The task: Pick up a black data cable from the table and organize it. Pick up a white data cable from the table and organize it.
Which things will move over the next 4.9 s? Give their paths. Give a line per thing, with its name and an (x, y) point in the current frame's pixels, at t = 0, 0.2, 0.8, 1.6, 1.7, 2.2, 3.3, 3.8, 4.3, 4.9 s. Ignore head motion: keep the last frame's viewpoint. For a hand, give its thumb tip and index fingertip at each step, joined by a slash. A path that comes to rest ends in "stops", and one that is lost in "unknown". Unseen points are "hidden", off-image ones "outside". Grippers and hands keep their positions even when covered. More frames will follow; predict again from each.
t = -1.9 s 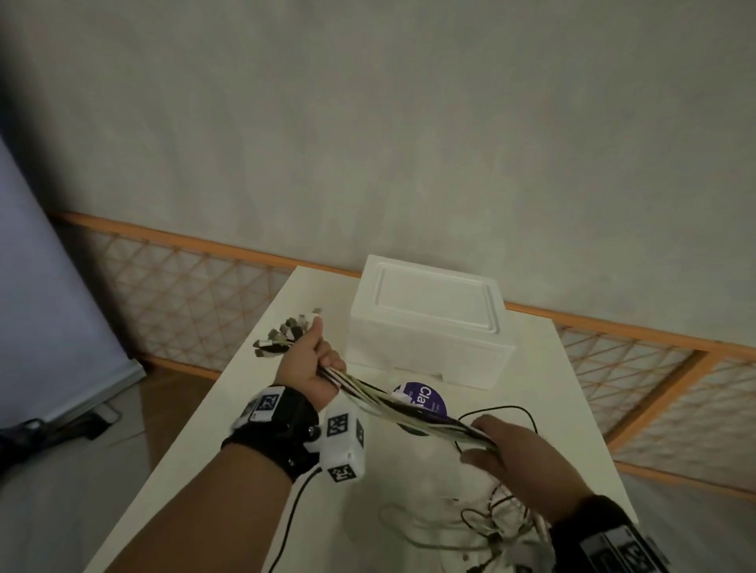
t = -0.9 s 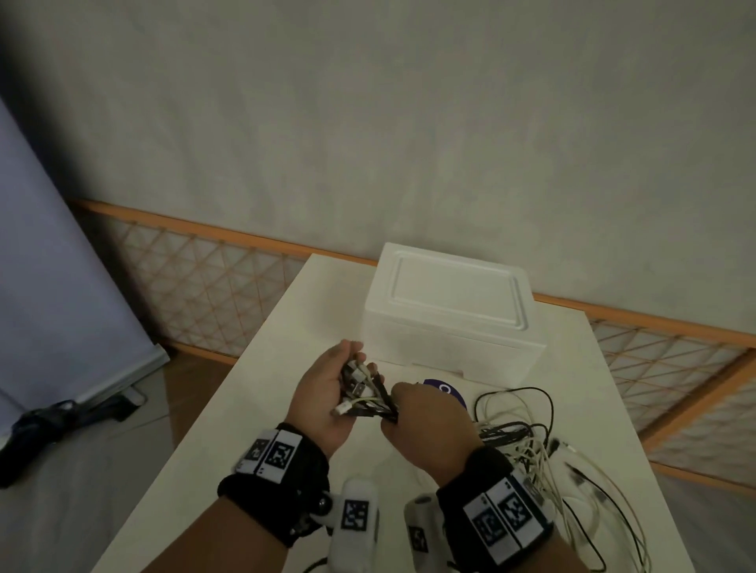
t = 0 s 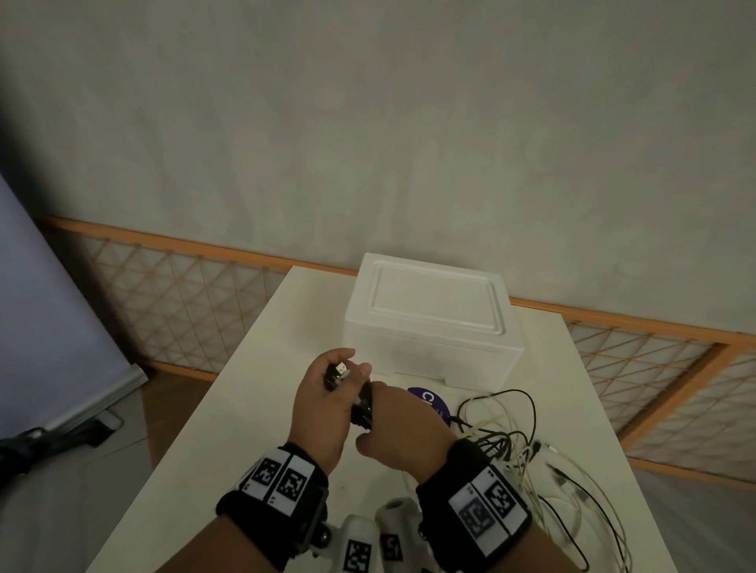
bundle of black and white data cables: (360, 402) (362, 396) (367, 388) (377, 386) (377, 390) (382, 381) (369, 396) (372, 416) (372, 385) (383, 485)
left hand: (364, 364)/(357, 353) (351, 358)/(362, 358) (351, 369)/(348, 353) (364, 398)/(365, 386) (367, 404)/(369, 395) (373, 389)/(379, 398) (352, 371)/(363, 371) (371, 380)/(381, 385) (390, 459)/(393, 387) (386, 431)/(386, 409)
right hand: (364, 423)/(364, 403) (365, 412)/(366, 395) (366, 408)/(368, 388) (368, 409)/(367, 384) (369, 418)/(364, 387) (367, 409)/(369, 375) (353, 416)/(356, 401) (351, 426)/(348, 411) (339, 401)/(351, 387) (335, 401)/(328, 373)

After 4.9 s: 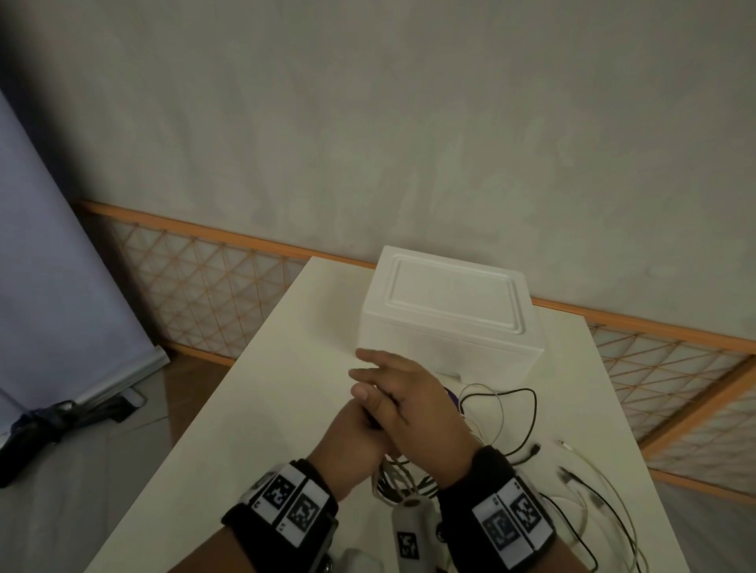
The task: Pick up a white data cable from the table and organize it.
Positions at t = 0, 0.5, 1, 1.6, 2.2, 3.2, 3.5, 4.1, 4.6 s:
bundle of black and white data cables: (396, 476) (380, 480) (376, 476) (386, 463) (389, 396) (328, 338) (352, 383) (350, 334) (320, 330)
left hand: (400, 423)/(401, 401) (390, 405)/(395, 412) (400, 392)/(396, 394) (401, 409)/(408, 416) (404, 422)/(395, 420) (375, 328)/(376, 326) (320, 297)/(327, 310) (376, 317)/(396, 328) (347, 307)/(376, 316)
right hand: (351, 389)/(344, 362) (364, 384)/(352, 359) (347, 389)/(351, 385) (359, 391)/(361, 372) (409, 328)/(371, 293) (332, 376)/(344, 333) (397, 435)/(396, 418) (369, 381)/(370, 365) (343, 377)/(346, 359)

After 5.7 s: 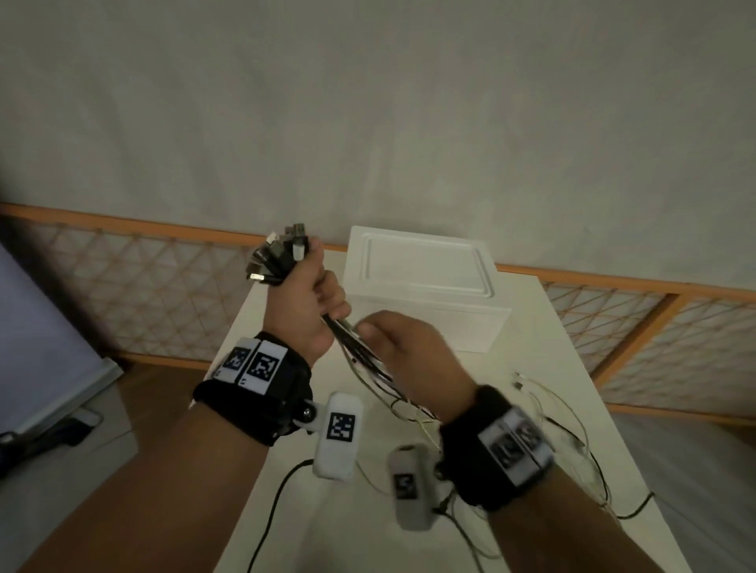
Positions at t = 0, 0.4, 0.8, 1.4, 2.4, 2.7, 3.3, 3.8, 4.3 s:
bundle of black and white data cables: (352, 343) (337, 335) (356, 330) (348, 324) (363, 311) (356, 277) (358, 289) (396, 348) (391, 347)
left hand: (317, 240)/(309, 278) (225, 144)/(231, 191) (265, 181)/(266, 222) (279, 140)/(277, 173) (325, 157)/(321, 192) (350, 162)/(339, 212) (332, 199)/(340, 242) (399, 234)/(397, 240) (413, 295)/(427, 297)
right hand: (368, 324)/(367, 334) (421, 449)/(424, 393) (465, 424)/(440, 381) (411, 438)/(413, 438) (426, 312)/(420, 292) (340, 287)/(345, 283) (355, 311)/(359, 251) (361, 249)/(355, 249) (336, 260)/(342, 258)

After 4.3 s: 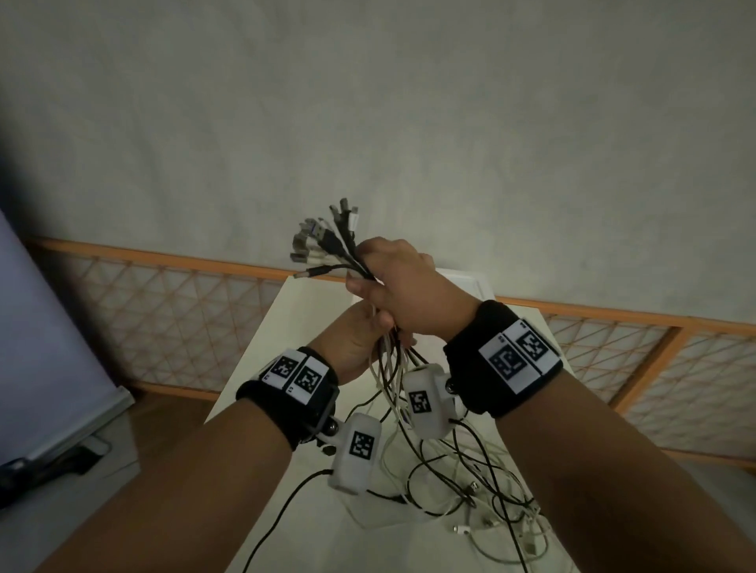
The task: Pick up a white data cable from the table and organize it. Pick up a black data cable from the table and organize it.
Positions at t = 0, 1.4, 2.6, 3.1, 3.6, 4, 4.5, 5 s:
bundle of black and white data cables: (390, 354) (350, 293) (353, 274) (344, 272) (383, 258) (350, 283) (369, 270) (358, 283)
left hand: (407, 305)/(421, 311) (240, 124)/(236, 158) (234, 128)/(232, 167) (214, 113)/(215, 156) (311, 78)/(304, 133) (205, 76)/(210, 121) (286, 82)/(285, 135) (248, 90)/(261, 151)
right hand: (344, 279)/(349, 280) (457, 517)/(467, 453) (521, 424)/(557, 394) (513, 527)/(553, 447) (379, 372)/(389, 320) (510, 534)/(505, 455) (444, 378)/(460, 356) (442, 430)/(439, 420)

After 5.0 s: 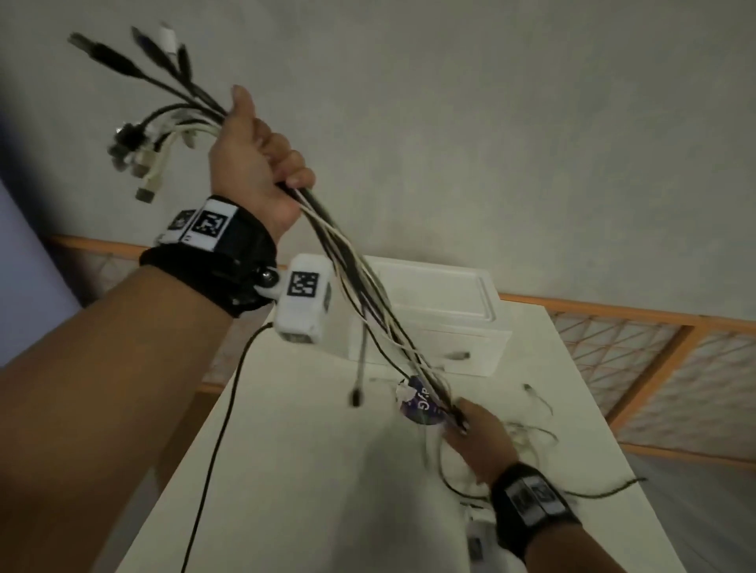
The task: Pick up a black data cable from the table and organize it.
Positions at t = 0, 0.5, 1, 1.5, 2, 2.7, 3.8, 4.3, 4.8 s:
bundle of black and white data cables: (354, 278) (378, 306) (370, 319) (365, 345) (345, 330) (326, 340) (346, 365) (359, 368) (385, 371)
left hand: (243, 88)/(256, 147) (331, 223)/(354, 261) (358, 267)/(359, 298) (339, 280)/(350, 306) (337, 317)/(338, 300) (308, 300)/(335, 318) (345, 398)/(336, 381) (375, 404)/(371, 387) (366, 366)/(340, 377)
right hand: (440, 425)/(438, 414) (404, 333)/(419, 283) (363, 333)/(372, 338) (365, 376)/(366, 318) (352, 337)/(358, 336) (347, 343)/(346, 343) (360, 364)/(374, 365) (363, 368)/(360, 358) (412, 395)/(415, 381)

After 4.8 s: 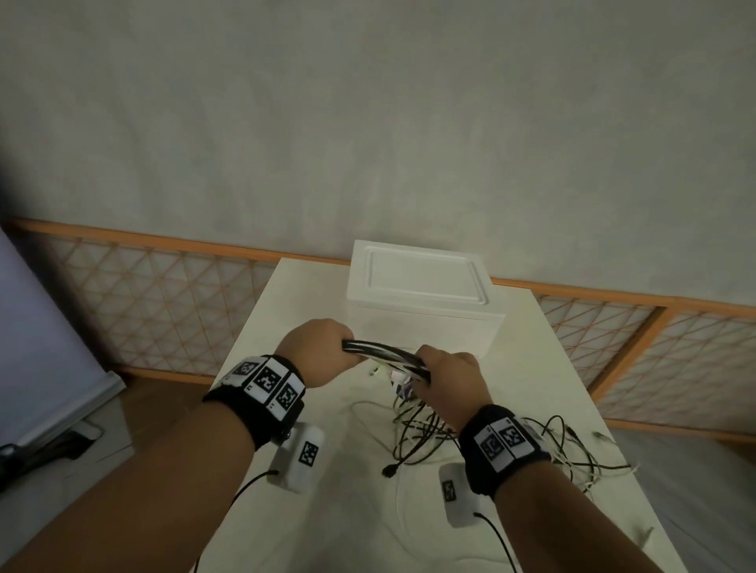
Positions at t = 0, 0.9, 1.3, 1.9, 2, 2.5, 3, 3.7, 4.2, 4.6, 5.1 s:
bundle of black and white data cables: (387, 354) (417, 327) (414, 343) (391, 336) (390, 336) (401, 315) (383, 317) (417, 325) (409, 316) (411, 332) (408, 369)
left hand: (369, 350)/(344, 362) (379, 309)/(363, 326) (397, 321)/(386, 337) (317, 288)/(308, 307) (310, 283)/(303, 300) (387, 313)/(374, 332) (328, 256)/(315, 278) (408, 324)/(404, 337) (430, 341)/(416, 355) (459, 359)/(461, 375) (423, 335)/(437, 310)
right hand: (414, 378)/(416, 364) (449, 325)/(441, 324) (407, 393)/(391, 416) (489, 437)/(496, 418) (506, 461)/(520, 411) (411, 307)/(402, 308) (485, 446)/(486, 418) (416, 338)/(404, 308) (421, 315)/(408, 309) (415, 332)/(401, 322) (442, 314)/(455, 303)

